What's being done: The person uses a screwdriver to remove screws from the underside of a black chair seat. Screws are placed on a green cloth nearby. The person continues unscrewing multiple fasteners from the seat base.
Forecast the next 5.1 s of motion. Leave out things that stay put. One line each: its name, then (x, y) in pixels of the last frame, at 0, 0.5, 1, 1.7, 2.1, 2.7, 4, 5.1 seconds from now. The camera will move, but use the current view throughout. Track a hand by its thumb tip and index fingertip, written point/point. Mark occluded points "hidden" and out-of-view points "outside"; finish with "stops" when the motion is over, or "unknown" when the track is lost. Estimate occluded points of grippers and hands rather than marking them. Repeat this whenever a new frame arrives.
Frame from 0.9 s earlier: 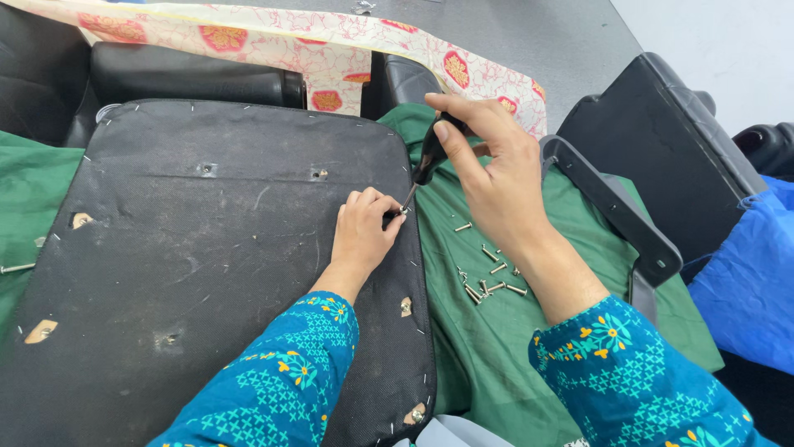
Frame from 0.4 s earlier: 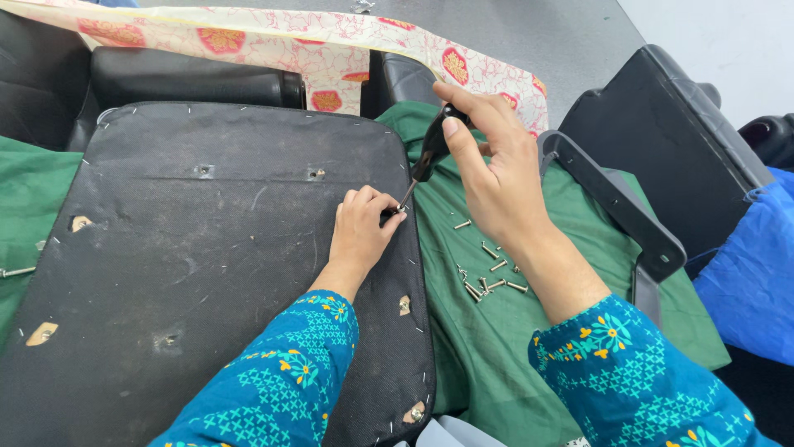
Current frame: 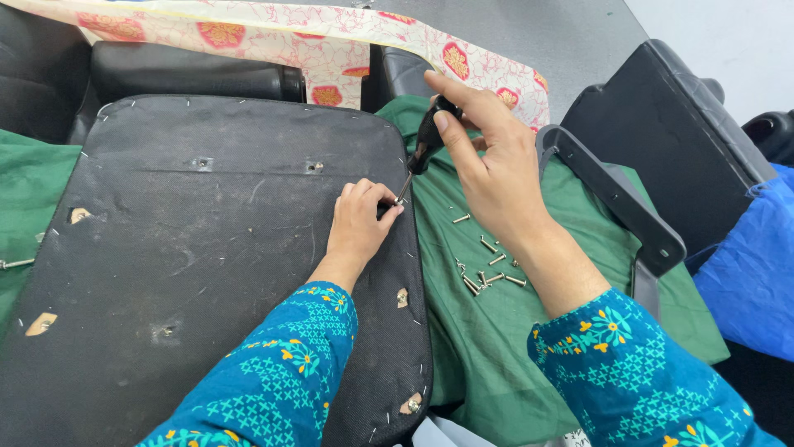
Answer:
left hand: (399, 209)/(391, 205) (400, 205)/(391, 201) (395, 212)/(389, 205) (397, 209)/(389, 203) (395, 209)/(390, 204) (348, 215)/(317, 177) (326, 214)/(296, 184) (329, 220)/(302, 185)
right hand: (440, 119)/(432, 78) (439, 136)/(429, 100) (433, 130)/(453, 116) (415, 118)/(412, 90) (434, 94)/(417, 68) (431, 104)/(419, 77) (437, 115)/(416, 81) (441, 96)/(433, 66)

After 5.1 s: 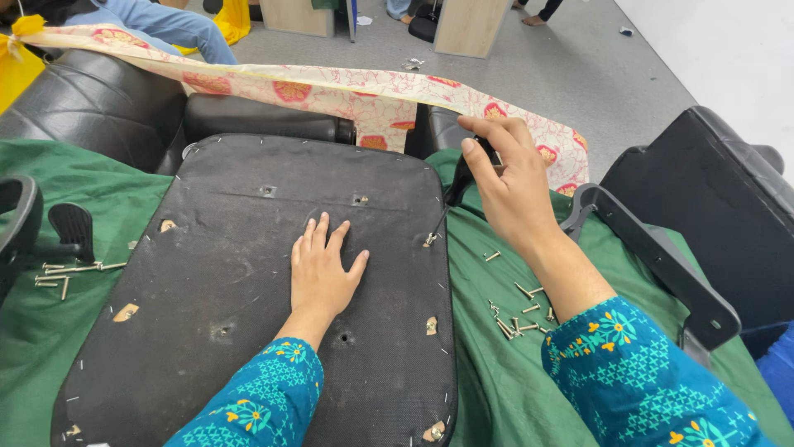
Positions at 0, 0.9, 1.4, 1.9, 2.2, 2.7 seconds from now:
left hand: (365, 254)/(343, 221) (364, 251)/(343, 221) (362, 249)/(343, 219) (426, 242)/(421, 230) (427, 238)/(418, 234) (427, 243)/(422, 238)
right hand: (470, 146)/(464, 122) (475, 162)/(462, 133) (459, 172)/(461, 149) (465, 179)/(465, 154) (467, 173)/(457, 140) (463, 155)/(455, 126)

